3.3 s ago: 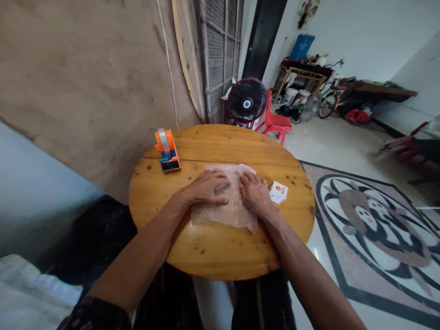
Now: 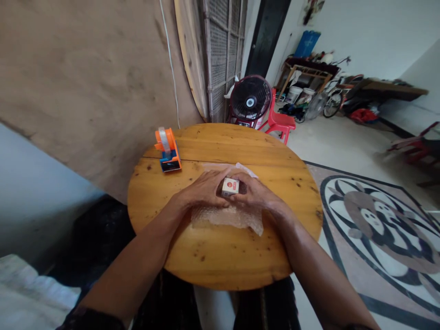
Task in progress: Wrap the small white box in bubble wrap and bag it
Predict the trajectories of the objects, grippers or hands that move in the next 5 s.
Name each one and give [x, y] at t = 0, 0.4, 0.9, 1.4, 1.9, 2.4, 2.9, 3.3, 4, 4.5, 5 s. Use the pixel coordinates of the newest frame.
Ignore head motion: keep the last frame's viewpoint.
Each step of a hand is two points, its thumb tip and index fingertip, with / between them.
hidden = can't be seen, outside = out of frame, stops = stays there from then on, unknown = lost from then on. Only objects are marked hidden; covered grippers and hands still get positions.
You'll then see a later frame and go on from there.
bubble wrap sheet: [228, 202] [229, 202] [229, 197] [231, 193] [237, 192] [235, 193] [236, 191] [238, 182] [237, 184] stops
right hand: [234, 197]/[229, 179] [234, 197]/[228, 179] [233, 199]/[227, 178] [241, 171]/[232, 163] [243, 165]/[236, 156] [243, 163]/[236, 156] [243, 163]/[236, 156] [245, 160]/[236, 155] [238, 179]/[235, 160] [238, 179]/[235, 165] [239, 177]/[235, 166]

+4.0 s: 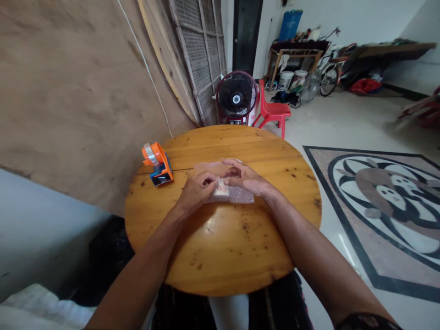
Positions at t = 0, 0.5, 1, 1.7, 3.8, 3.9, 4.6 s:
bubble wrap sheet: [225, 186] [223, 187] [223, 187] [222, 184] [217, 186] [218, 186] [216, 182]
right hand: [224, 182]/[221, 162] [225, 182]/[221, 168] [227, 179]/[222, 169] [225, 173]/[233, 165] [222, 185]/[217, 183] stops

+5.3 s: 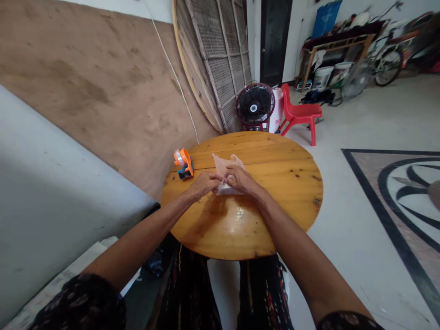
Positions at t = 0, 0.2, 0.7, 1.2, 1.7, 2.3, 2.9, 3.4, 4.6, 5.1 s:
bubble wrap sheet: [225, 176] [226, 176] [230, 176] [229, 177] [227, 175] [223, 174] [217, 172] [217, 174] [223, 185] [224, 184]
right hand: [227, 180]/[223, 179] [230, 179]/[223, 178] [235, 173]/[234, 162] [240, 182]/[245, 183] [239, 180]/[244, 184] [225, 174]/[231, 180] [224, 177]/[225, 184] [224, 188]/[222, 183] [228, 200]/[222, 196] [228, 199]/[222, 196]

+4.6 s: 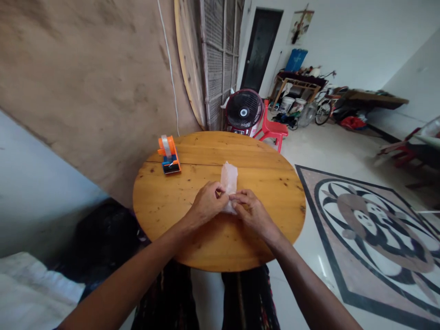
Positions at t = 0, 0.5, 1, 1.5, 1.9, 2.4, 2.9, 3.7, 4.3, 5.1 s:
left hand: [226, 196]/[225, 195] [228, 188]/[224, 192] [227, 188]/[223, 192] [228, 185]/[226, 183] [225, 191]/[230, 189] [224, 192]/[228, 193] [224, 193]/[229, 193] [223, 192]/[229, 193] [224, 191]/[230, 193] [226, 195]/[232, 194]
right hand: [235, 204]/[227, 199] [236, 204]/[227, 199] [234, 204]/[227, 198] [234, 203]/[226, 197] [236, 203]/[226, 197] [235, 203]/[231, 197] [233, 169]/[230, 158] [235, 169]/[236, 168] [231, 165]/[230, 167] [233, 164]/[235, 166]

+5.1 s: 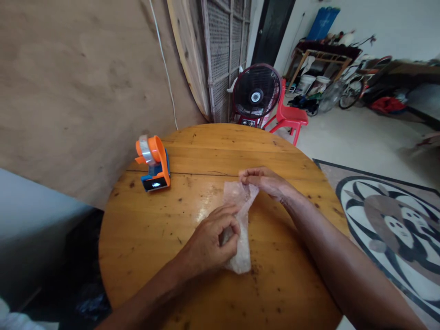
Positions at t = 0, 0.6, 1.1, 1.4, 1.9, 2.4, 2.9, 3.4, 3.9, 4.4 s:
right hand: [241, 181]/[244, 184] [239, 177]/[243, 183] [262, 193]/[247, 181] [258, 195]/[252, 195] [245, 193]/[239, 196] [242, 190]/[239, 191] [246, 187]/[248, 186] [239, 197]/[248, 198] [237, 193]/[236, 183] [233, 185]/[239, 191]

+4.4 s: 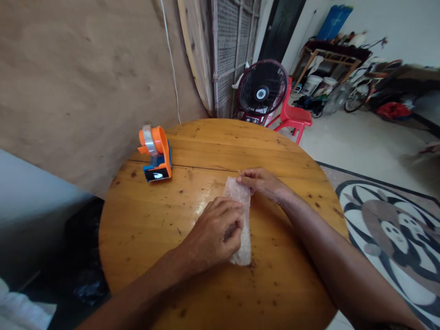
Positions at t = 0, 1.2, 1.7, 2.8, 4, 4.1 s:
bubble wrap sheet: [241, 219] [239, 219] [240, 239] [237, 249] [232, 259] [231, 258]
left hand: [233, 230]/[241, 231] [237, 232]/[241, 235] [231, 232]/[231, 236] [234, 258]/[234, 268] [225, 258]/[224, 269] [221, 263]/[224, 263]
right hand: [236, 180]/[241, 186] [235, 185]/[245, 194] [249, 228]/[255, 237] [243, 235]/[250, 245] [239, 275]/[229, 262] [239, 278]/[228, 264]

